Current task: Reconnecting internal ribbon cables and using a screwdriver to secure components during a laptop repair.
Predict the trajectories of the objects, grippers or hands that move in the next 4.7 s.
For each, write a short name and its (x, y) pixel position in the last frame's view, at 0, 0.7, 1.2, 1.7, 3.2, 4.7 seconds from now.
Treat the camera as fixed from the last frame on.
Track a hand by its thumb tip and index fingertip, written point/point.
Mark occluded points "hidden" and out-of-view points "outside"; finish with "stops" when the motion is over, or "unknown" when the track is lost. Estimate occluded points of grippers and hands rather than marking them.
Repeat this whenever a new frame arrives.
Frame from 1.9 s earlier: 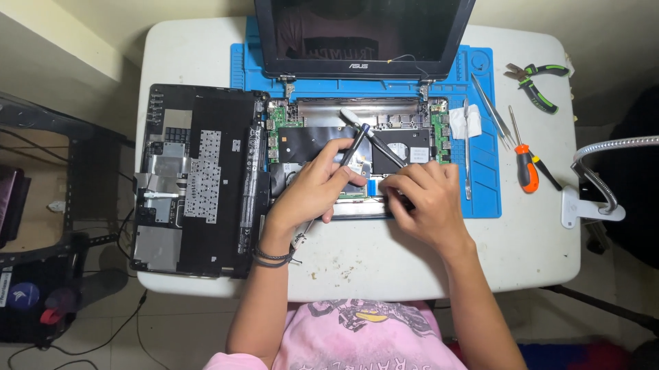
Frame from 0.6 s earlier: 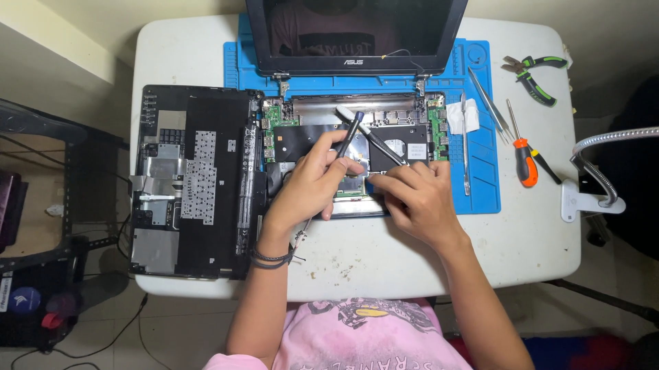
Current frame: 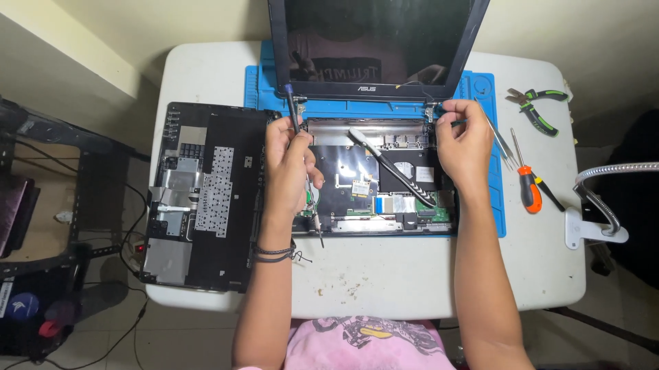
precision screwdriver with blue cap: (304, 159) (296, 128) (298, 119) (298, 120) (287, 131) (343, 114)
left hand: (308, 138)/(302, 122) (289, 100)/(279, 87) (300, 86)/(265, 74) (299, 83)/(276, 68) (285, 101)/(279, 88) (351, 101)/(362, 72)
right hand: (447, 122)/(446, 107) (447, 94)/(457, 84) (446, 93)/(468, 83) (448, 88)/(453, 81) (453, 99)/(450, 97) (346, 169)/(363, 156)

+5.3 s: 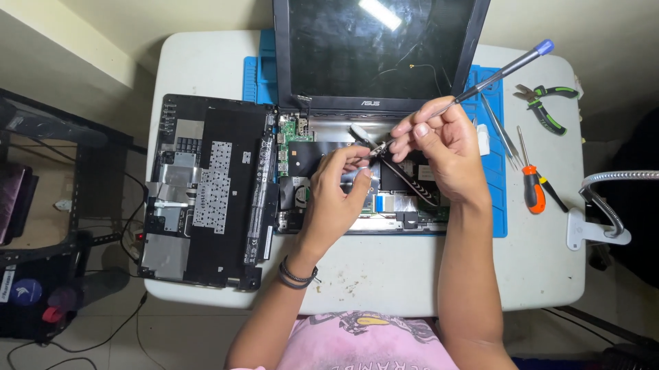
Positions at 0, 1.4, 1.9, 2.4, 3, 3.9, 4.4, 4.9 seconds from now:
precision screwdriver with blue cap: (458, 99) (445, 104) (448, 106) (461, 105) (477, 107) (479, 105) (471, 104) (481, 111)
left hand: (368, 170)/(368, 148) (364, 156)/(367, 154) (355, 154)/(355, 157) (348, 151)/(337, 154) (348, 151)/(331, 151) (355, 151)/(354, 141) (361, 151)/(360, 144) (313, 152)/(318, 128)
right hand: (417, 125)/(418, 118) (403, 129)/(404, 122) (405, 128)/(407, 124) (420, 125)/(422, 120) (437, 118)/(440, 114) (432, 119)/(437, 114) (417, 123)/(421, 118) (522, 93)/(499, 92)

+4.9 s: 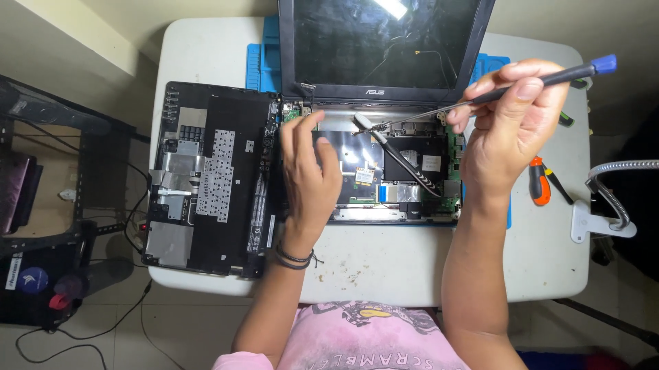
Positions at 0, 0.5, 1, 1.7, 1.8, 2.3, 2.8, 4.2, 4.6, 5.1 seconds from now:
precision screwdriver with blue cap: (489, 98) (427, 92) (423, 87) (412, 87) (408, 87) (421, 88) (417, 98) (427, 89) (399, 89) (387, 88)
left hand: (317, 141)/(323, 116) (300, 150)/(306, 116) (297, 107)/(295, 99) (302, 109)/(300, 102) (301, 110)/(300, 102) (289, 84)/(280, 69) (319, 98)/(313, 100) (284, 49)/(287, 37) (283, 48)/(284, 29) (279, 49)/(282, 30)
right hand: (532, 78)/(509, 78) (452, 75)/(437, 77) (450, 69)/(436, 73) (435, 70)/(423, 73) (432, 70)/(419, 72) (446, 69)/(431, 68) (448, 69)/(434, 73) (457, 62)/(441, 71) (421, 74)/(413, 76) (404, 74)/(396, 77)

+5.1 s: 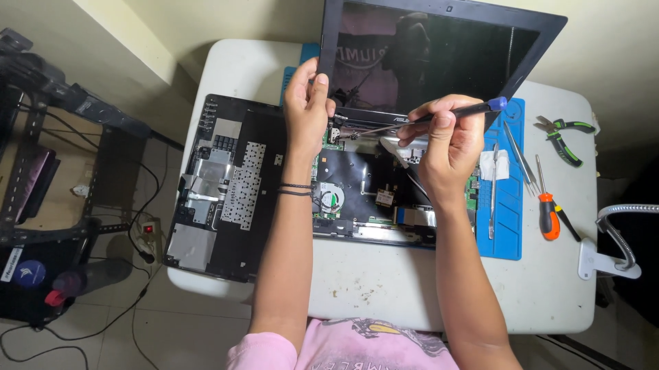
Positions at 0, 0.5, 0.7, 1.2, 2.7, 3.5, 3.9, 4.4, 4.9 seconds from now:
precision screwdriver with blue cap: (427, 120) (429, 121) (434, 119) (436, 122) (418, 127) (414, 130) (479, 151) (557, 148) (562, 149)
left hand: (322, 75)/(325, 58) (324, 72)/(325, 58) (325, 75)/(329, 61) (323, 75)/(330, 61) (321, 77)/(331, 68) (328, 71)/(329, 68) (327, 70)/(328, 68) (340, 121)/(337, 116) (386, 243)/(391, 234)
right hand: (446, 110)/(436, 111) (452, 109)/(442, 112) (457, 108)/(446, 110) (461, 110)/(448, 112) (431, 120)/(424, 120) (425, 125)/(417, 123) (510, 142)/(498, 140) (611, 147)/(581, 142) (616, 147)/(584, 144)

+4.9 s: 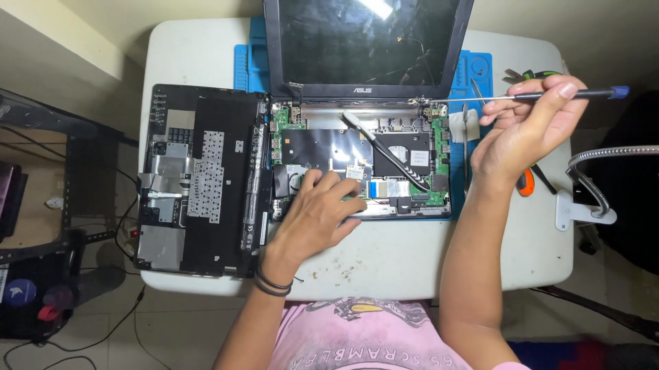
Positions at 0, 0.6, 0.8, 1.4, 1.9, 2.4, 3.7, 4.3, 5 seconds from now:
precision screwdriver with blue cap: (520, 98) (510, 88) (506, 91) (504, 89) (499, 92) (451, 98) (406, 157) (397, 156) (397, 156)
left hand: (357, 218)/(361, 208) (339, 206)/(352, 211) (342, 207)/(343, 214) (346, 201)/(350, 208) (348, 200)/(350, 206) (350, 202)/(344, 205) (346, 123)/(349, 117) (284, 52)/(260, 36) (274, 44)/(275, 45)
right hand: (572, 87)/(543, 89) (572, 81)/(545, 80) (566, 80)/(538, 80) (570, 82)/(543, 81) (562, 81)/(537, 82) (492, 75)/(484, 77) (443, 123)/(466, 132) (434, 113)/(449, 98) (434, 116)/(453, 89)

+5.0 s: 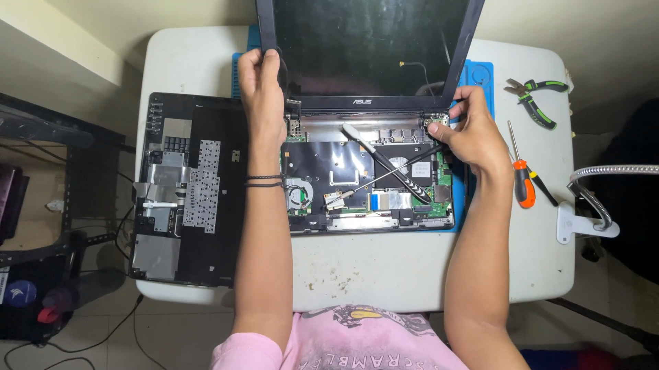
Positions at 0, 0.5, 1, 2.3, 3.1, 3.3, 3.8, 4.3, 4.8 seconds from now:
left hand: (269, 54)/(271, 55) (267, 52)/(280, 59) (268, 55)/(279, 44) (268, 62)/(265, 39) (268, 71)/(268, 46) (267, 70)/(267, 45) (272, 67)/(281, 51) (276, 59)/(288, 41) (272, 61)/(285, 41)
right hand: (432, 127)/(452, 100) (432, 126)/(459, 105) (430, 128)/(453, 103) (311, 152)/(304, 134) (286, 243)/(278, 175) (285, 240)/(278, 174) (279, 233)/(298, 209) (279, 215)/(299, 220) (286, 219)/(304, 229)

